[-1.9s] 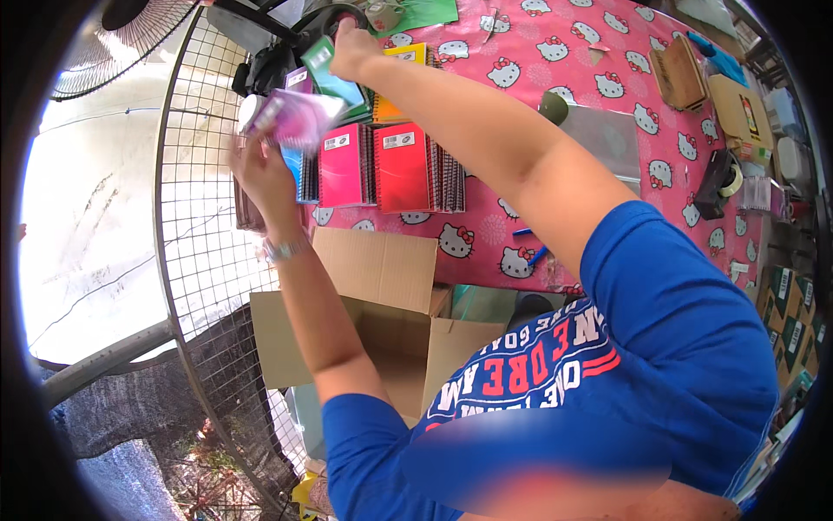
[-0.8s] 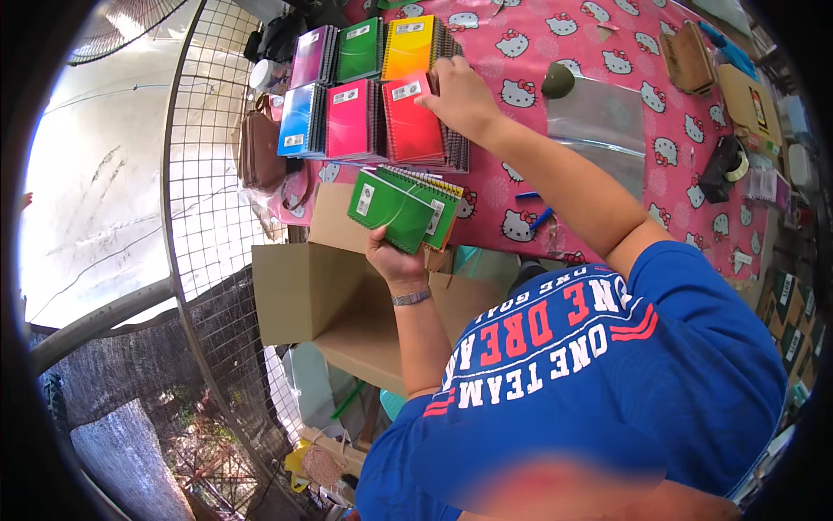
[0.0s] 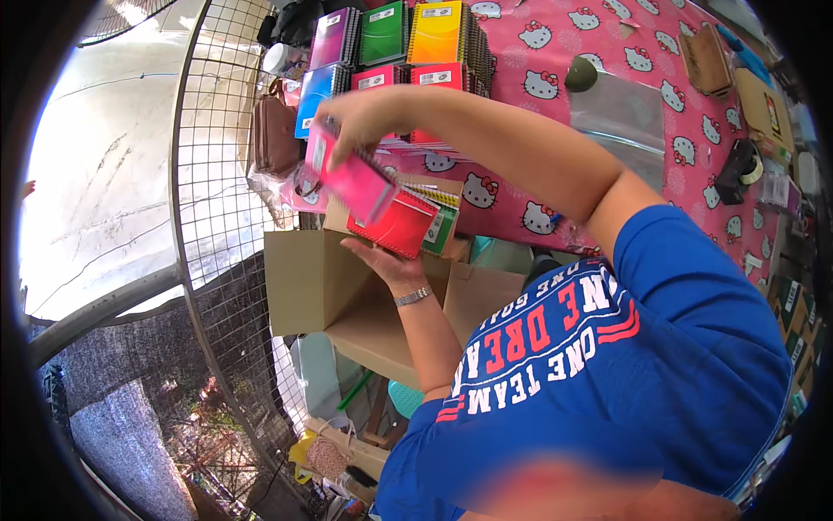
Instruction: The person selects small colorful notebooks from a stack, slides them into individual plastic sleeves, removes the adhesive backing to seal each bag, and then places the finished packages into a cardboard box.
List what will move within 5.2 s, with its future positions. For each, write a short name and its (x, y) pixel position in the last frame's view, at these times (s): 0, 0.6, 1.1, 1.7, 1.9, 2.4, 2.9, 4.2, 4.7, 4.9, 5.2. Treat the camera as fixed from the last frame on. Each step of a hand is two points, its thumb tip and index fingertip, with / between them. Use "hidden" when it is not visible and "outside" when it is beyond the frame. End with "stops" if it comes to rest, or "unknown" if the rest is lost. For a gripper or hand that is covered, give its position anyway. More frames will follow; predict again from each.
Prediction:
bundle of small colorful spiral notebooks: (401, 221) (460, 229) (631, 157) (614, 162) (618, 162) (634, 136) (621, 135) stops
clear plastic wrapping sleeve: (618, 128) (618, 128) (618, 128) (618, 128) (618, 128) (618, 128) (618, 128) (611, 146) (628, 140) (619, 138) (629, 129)
blue-handled pliers: (557, 219) (557, 219) (557, 219) (557, 219) (557, 219) (557, 219) (557, 219) (554, 200) (560, 194) stops
left hand: (354, 237)/(365, 203) (406, 231)/(430, 197) (618, 186)/(605, 138) (598, 185)/(590, 147) (592, 182)/(587, 149) (601, 147)/(598, 113) (597, 126)/(593, 122) (549, 213)/(548, 186) (573, 172)/(577, 166) (558, 151)/(559, 146) (588, 147)/(585, 121)
right hand: (334, 172)/(326, 135) (479, 237)/(459, 234) (617, 178)/(633, 139) (611, 182)/(625, 143) (625, 188)/(629, 139) (638, 162)/(642, 140) (628, 136)/(633, 143) (581, 187)/(579, 187) (618, 191)/(617, 183) (638, 164)/(638, 159) (638, 140)/(641, 134)

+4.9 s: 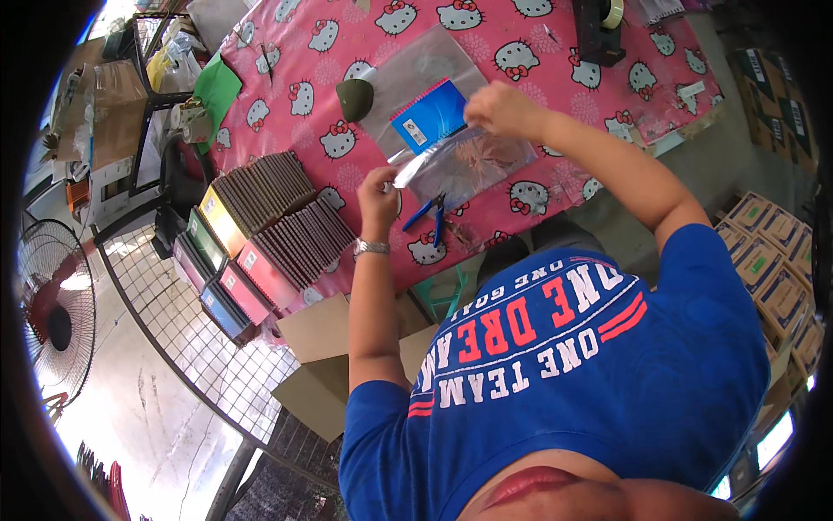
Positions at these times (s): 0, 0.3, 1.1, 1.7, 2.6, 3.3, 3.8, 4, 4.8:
bundle of small colorful spiral notebooks: (431, 117) (431, 117) (435, 116) (434, 114) (431, 120) (438, 118) (417, 131) (436, 118) (441, 110)
clear plastic wrapping sleeve: (433, 124) (434, 106) (424, 103) (425, 104) (419, 122) (419, 122) (404, 134) (433, 118) (441, 109)
left hand: (401, 179)/(399, 173) (420, 153)/(396, 136) (481, 149)/(452, 120) (474, 142)/(452, 118) (379, 102)/(370, 81) (360, 116)/(358, 98) (343, 114)/(335, 109) (400, 127)/(390, 109) (419, 113)/(419, 109)
right hand: (476, 124)/(474, 119) (459, 100)/(459, 88) (406, 76)/(404, 72) (398, 69)/(390, 66) (429, 113)/(421, 108) (431, 111)/(421, 105) (426, 115)/(414, 109) (429, 113)/(418, 106) (446, 160)/(442, 132)

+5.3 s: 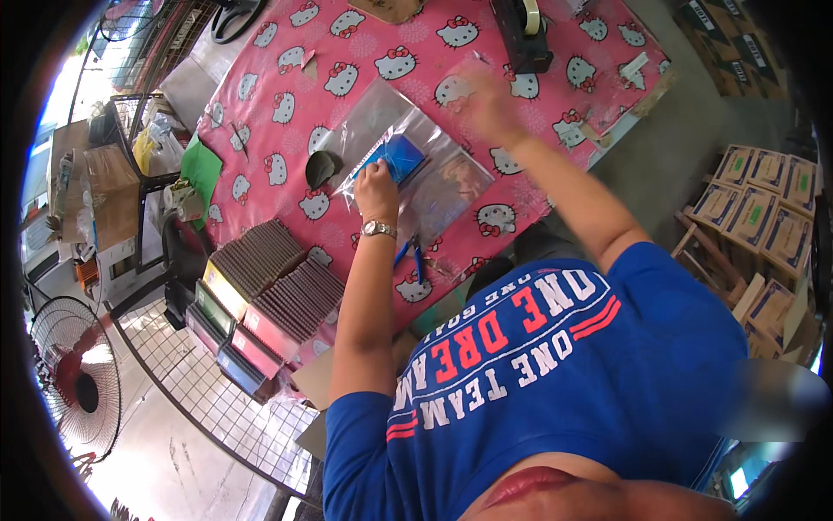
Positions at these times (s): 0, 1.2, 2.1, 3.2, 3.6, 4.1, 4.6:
bundle of small colorful spiral notebooks: (392, 162) (392, 165) (371, 168) (365, 192) (376, 209) (385, 182) (376, 187)
clear plastic wrapping sleeve: (389, 162) (388, 168) (371, 168) (362, 187) (373, 205) (380, 182) (371, 188)
left hand: (383, 170)/(382, 166) (402, 186)/(392, 167) (387, 199)/(363, 186) (361, 199)/(358, 186) (380, 216)/(369, 200) (368, 199)/(357, 200) (362, 194)/(356, 184)
right hand: (459, 108)/(465, 84) (396, 149)/(403, 148) (349, 141)/(365, 146) (375, 179)/(366, 181) (384, 198)/(380, 190) (519, 49)/(522, 48) (535, 83)/(536, 84)

